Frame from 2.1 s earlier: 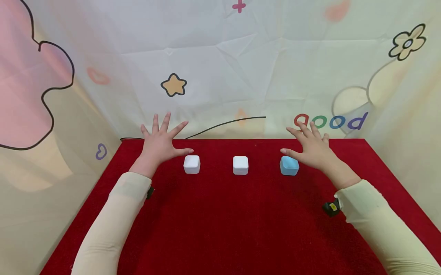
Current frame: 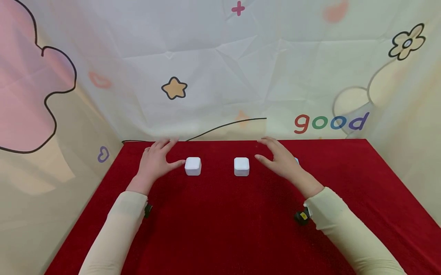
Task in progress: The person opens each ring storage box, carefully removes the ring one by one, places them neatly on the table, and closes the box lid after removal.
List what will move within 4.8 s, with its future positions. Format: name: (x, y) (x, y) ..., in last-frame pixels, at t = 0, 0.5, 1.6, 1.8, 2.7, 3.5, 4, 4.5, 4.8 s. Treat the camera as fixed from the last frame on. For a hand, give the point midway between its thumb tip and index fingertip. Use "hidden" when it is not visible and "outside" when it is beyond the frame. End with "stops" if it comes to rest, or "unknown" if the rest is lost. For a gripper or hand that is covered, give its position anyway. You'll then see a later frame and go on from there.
left hand: (185, 149) (185, 155) (187, 160) (188, 161) (190, 163) (192, 162) stops
right hand: (257, 148) (246, 153) (225, 160) (223, 161) (214, 161) (208, 160) (206, 161) stops

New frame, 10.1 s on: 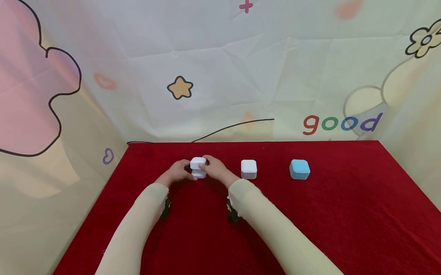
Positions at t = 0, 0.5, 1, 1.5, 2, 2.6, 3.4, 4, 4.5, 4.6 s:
right hand: (205, 160) (206, 158) (206, 156) (205, 155) (206, 153) (206, 153) (212, 153) (210, 159) (206, 165) (205, 166)

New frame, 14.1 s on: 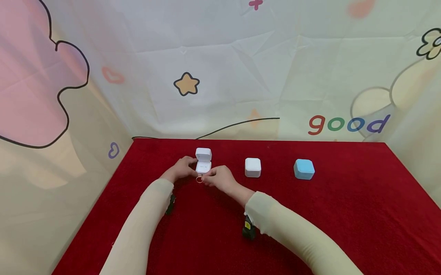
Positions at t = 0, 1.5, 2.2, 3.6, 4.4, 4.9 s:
small metal ring: (199, 180) (197, 189) (196, 192) (196, 196) stops
right hand: (206, 177) (204, 186) (203, 187) (203, 191) stops

